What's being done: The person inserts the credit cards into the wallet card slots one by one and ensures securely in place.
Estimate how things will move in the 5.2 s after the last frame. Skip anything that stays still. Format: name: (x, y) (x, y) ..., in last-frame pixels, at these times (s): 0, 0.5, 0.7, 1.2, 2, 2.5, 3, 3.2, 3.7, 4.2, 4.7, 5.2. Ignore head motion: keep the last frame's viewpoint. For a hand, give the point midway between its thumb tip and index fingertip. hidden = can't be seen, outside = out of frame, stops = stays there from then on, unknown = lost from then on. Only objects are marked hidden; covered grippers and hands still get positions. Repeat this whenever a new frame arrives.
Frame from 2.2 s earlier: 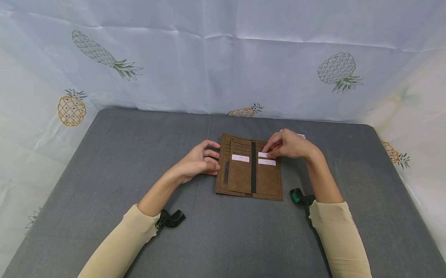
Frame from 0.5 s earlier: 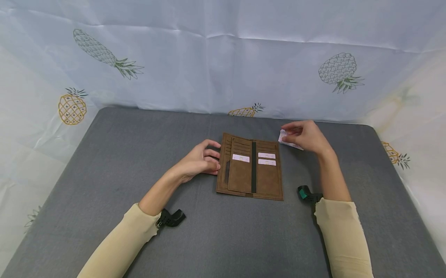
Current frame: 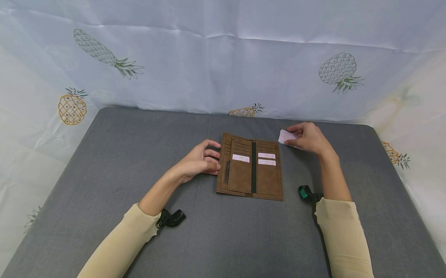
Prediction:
pink floral card: (289, 138) (289, 138) (289, 137) (290, 139) (284, 140) (276, 139) (267, 138) (263, 138) (254, 139) (251, 140) (248, 141) (245, 141)
right hand: (288, 137) (288, 137) (289, 137) (291, 135) (286, 127) (279, 129) (271, 127) (268, 128) (260, 130) (258, 131) (255, 132) (251, 135)

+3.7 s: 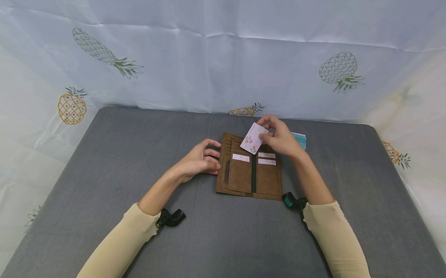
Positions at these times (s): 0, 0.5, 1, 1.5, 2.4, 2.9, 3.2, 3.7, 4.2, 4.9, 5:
pink floral card: (254, 139) (251, 139) (248, 140) (245, 141) (244, 142) (243, 144) (241, 147) (241, 151) stops
right hand: (260, 129) (258, 131) (255, 132) (251, 134) (250, 137) (248, 141) (246, 145) (245, 152) (245, 153) (248, 148) (250, 146)

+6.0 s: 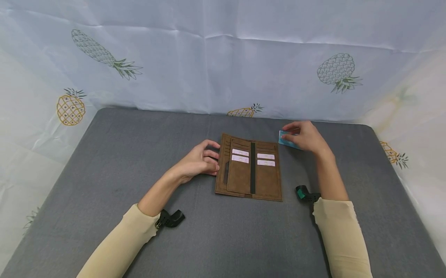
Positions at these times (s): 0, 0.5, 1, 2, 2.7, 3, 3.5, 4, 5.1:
blue VIP card: (288, 140) (288, 139) (288, 139) (292, 139) (277, 137) (272, 137) (270, 137) (270, 138) (268, 141)
right hand: (284, 133) (287, 138) (288, 138) (295, 126) (281, 127) (279, 128) (278, 129) (276, 130) (272, 137)

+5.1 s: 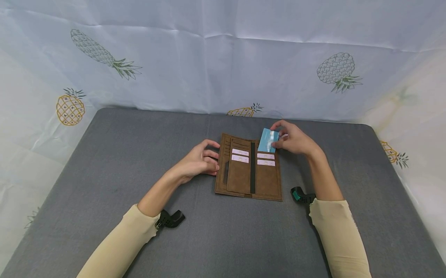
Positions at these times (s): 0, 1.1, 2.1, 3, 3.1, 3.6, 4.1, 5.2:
blue VIP card: (268, 141) (266, 147) stops
right hand: (272, 137) (269, 146) (269, 149) (272, 141) (274, 139) (282, 133) (285, 136) (287, 132)

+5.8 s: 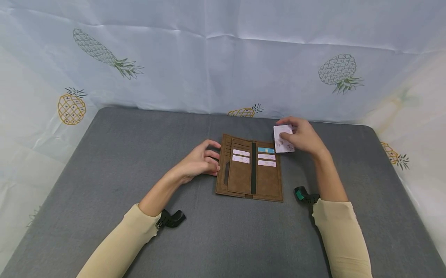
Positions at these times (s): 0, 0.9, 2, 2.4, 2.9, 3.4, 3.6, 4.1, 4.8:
pink floral card: (284, 139) (267, 137) (253, 135) (252, 135) (248, 136) (248, 136) (246, 136) (245, 138) (242, 144)
right hand: (280, 129) (268, 126) (261, 126) (259, 127) (254, 129) (255, 131) (253, 132) (251, 134) (246, 143)

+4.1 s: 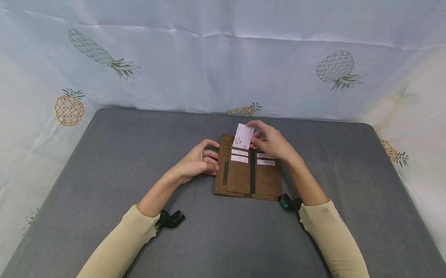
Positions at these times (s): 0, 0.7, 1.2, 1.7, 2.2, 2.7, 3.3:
pink floral card: (243, 137) (240, 143) (240, 146) stops
right hand: (250, 133) (244, 142) (244, 147) (247, 143) (265, 131) (280, 124) (290, 126)

